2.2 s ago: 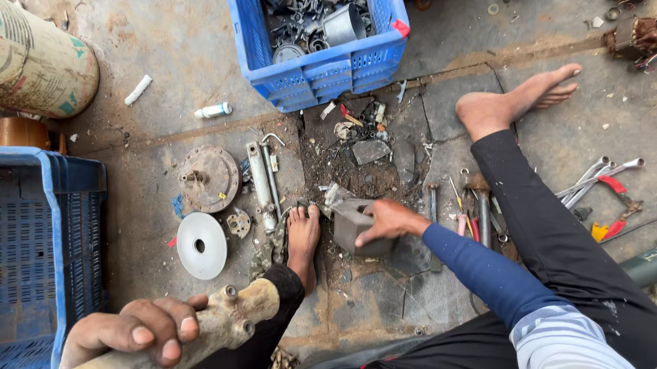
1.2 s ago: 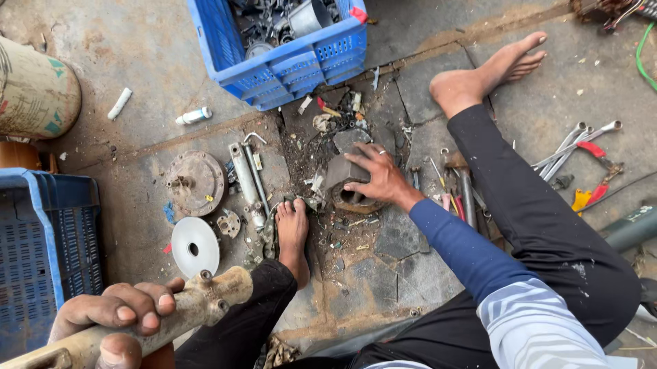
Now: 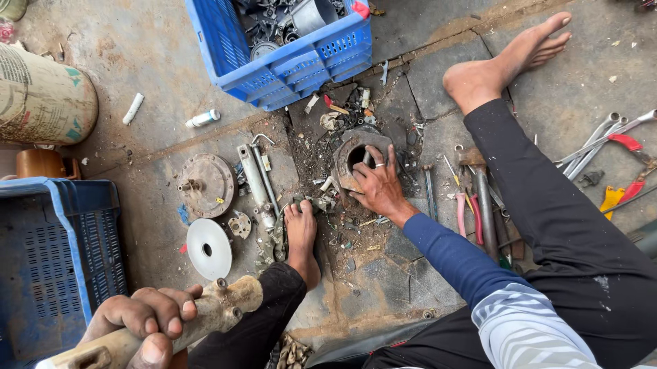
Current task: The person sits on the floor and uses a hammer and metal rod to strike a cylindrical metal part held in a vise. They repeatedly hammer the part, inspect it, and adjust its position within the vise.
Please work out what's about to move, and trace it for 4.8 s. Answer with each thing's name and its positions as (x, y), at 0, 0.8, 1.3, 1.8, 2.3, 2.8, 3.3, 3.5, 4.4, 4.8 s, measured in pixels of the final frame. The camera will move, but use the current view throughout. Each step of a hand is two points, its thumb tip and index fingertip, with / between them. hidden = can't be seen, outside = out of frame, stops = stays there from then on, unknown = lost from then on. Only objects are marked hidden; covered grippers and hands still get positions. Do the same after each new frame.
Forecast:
cream cylindrical metal tube: (164, 328) (192, 315) (338, 138) (343, 151) (347, 150) (357, 162) (355, 162) (356, 163) (352, 163) (354, 169)
left hand: (161, 326)/(147, 323) (228, 313)/(232, 304) (359, 125)/(348, 122) (360, 150)/(349, 143) (365, 151)/(352, 142) (376, 159)/(361, 154) (373, 165)/(364, 153) (374, 166)/(364, 152) (371, 170)/(358, 154) (371, 182)/(364, 161)
right hand: (353, 194)/(358, 173) (355, 202)/(360, 163) (433, 235)/(433, 200) (415, 213)/(414, 182) (412, 215)/(413, 185) stops

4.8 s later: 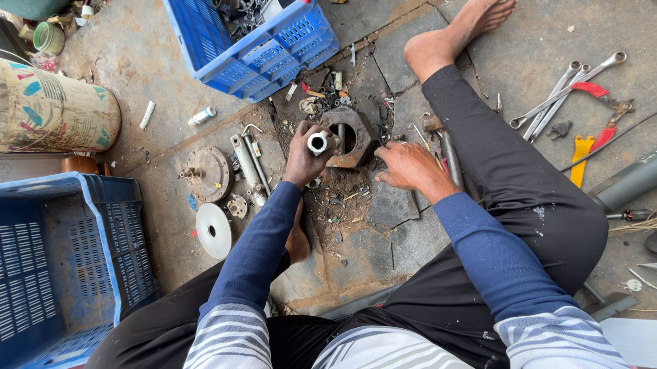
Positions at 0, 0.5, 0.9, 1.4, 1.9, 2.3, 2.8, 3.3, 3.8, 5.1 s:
left hand: (339, 153)/(331, 134) (337, 154)/(330, 134) (339, 151)/(330, 129) (336, 159)/(330, 138) (336, 159)/(330, 142) (335, 158)/(330, 135) (342, 152)/(334, 128) (343, 145)/(337, 138) (349, 152)/(338, 135) (347, 192)/(312, 156)
right hand: (379, 181)/(380, 155) (379, 181)/(380, 155) (379, 181)/(381, 155) (380, 180)/(382, 154) (382, 180)/(383, 154) (383, 180)/(384, 154) (386, 180)/(387, 154) (409, 166)/(426, 151) (410, 167)/(421, 149) (411, 164)/(412, 152)

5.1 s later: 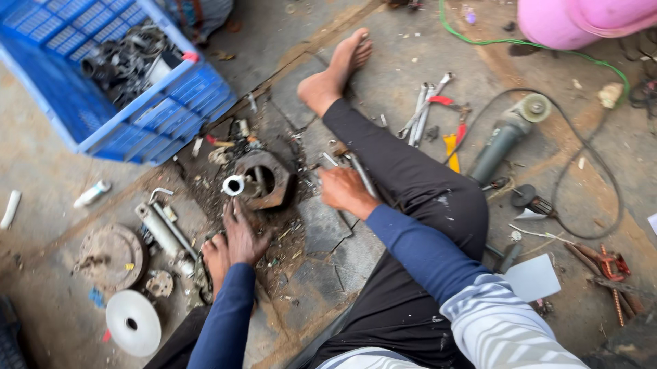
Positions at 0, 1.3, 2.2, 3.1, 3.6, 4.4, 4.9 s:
left hand: (275, 228)/(233, 200) (275, 199)/(252, 176) (108, 301)/(101, 265) (266, 279)/(263, 271) (267, 274)/(265, 267) (307, 223)/(305, 217) unknown
right hand: (326, 188)/(324, 177) (295, 171)/(306, 148) (301, 198)/(304, 188) (331, 183)/(324, 168) (323, 191)/(317, 179) (340, 198)/(340, 196) (363, 208)/(365, 206)

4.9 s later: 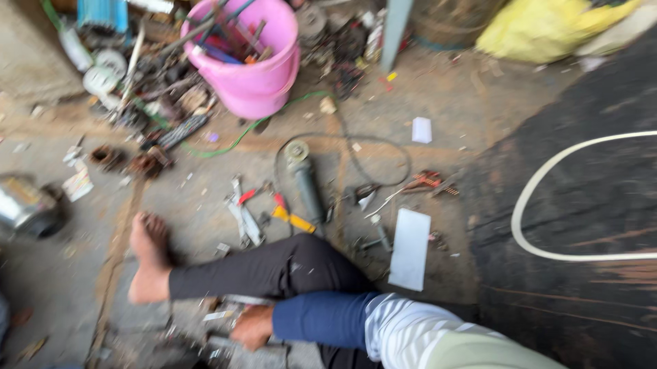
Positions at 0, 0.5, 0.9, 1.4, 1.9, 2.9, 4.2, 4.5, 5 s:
right hand: (249, 350)/(251, 345) (249, 359)/(247, 349) (216, 366)/(204, 352) outside outside outside outside/(192, 365) outside/(191, 358) (253, 318)/(252, 309)

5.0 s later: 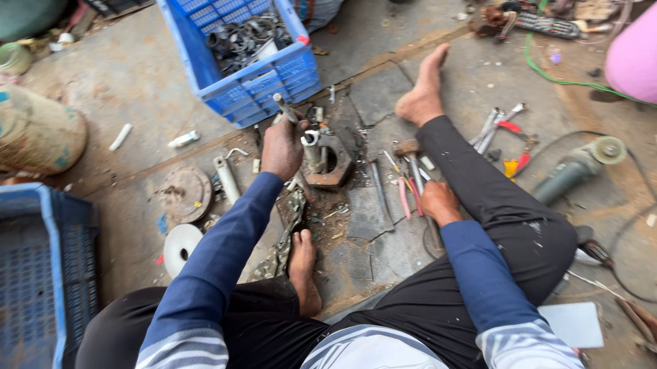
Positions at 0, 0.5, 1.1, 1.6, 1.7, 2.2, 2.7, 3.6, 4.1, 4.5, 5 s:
steel rod: (291, 115) (293, 114) (301, 117) (302, 117) (303, 117) (304, 119) (305, 116) (311, 140) (321, 117) (319, 120) (315, 124)
pliers with pink and red handles: (408, 189) (405, 182) (368, 185) (305, 215) (302, 214) (290, 200) (286, 203) (282, 192) (275, 177) (269, 168) (259, 170)
left hand: (303, 121)/(300, 118) (302, 121)/(302, 121) (310, 127)/(305, 127) (315, 128)/(307, 129) (316, 129)/(307, 128) (316, 131)/(306, 125) (319, 136)/(309, 122) (303, 211)/(280, 174) (280, 184)/(267, 158) (280, 181)/(267, 154) (279, 181)/(271, 151)
right hand: (424, 199)/(428, 194) (399, 202)/(405, 186) (385, 191)/(378, 179) (342, 206)/(327, 205) (337, 206)/(319, 203) (322, 194)/(300, 186) (310, 193)/(294, 189) (290, 196)/(275, 192) (305, 131)/(309, 115) (307, 136)/(313, 124) (303, 143)/(311, 132)

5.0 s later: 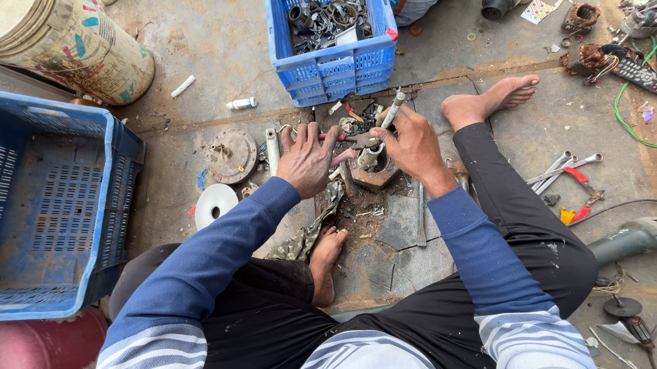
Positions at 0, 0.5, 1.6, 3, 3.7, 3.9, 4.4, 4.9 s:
pliers with pink and red handles: (344, 146) (344, 144) (346, 138) stops
metal-handled hammer: (464, 184) (464, 184) (464, 184) (464, 184) (464, 196) (458, 201) (478, 191) (475, 157)
left hand: (333, 162)/(335, 132) (340, 158)/(337, 126) (326, 159)/(328, 124) (344, 143)/(327, 121) stops
right hand: (371, 131)/(382, 123) (375, 130)/(383, 116) (377, 120)/(386, 113) (412, 166)/(422, 160) (454, 212)/(470, 209) (449, 201)/(455, 202) (461, 206)/(480, 174) (464, 191)/(489, 124)

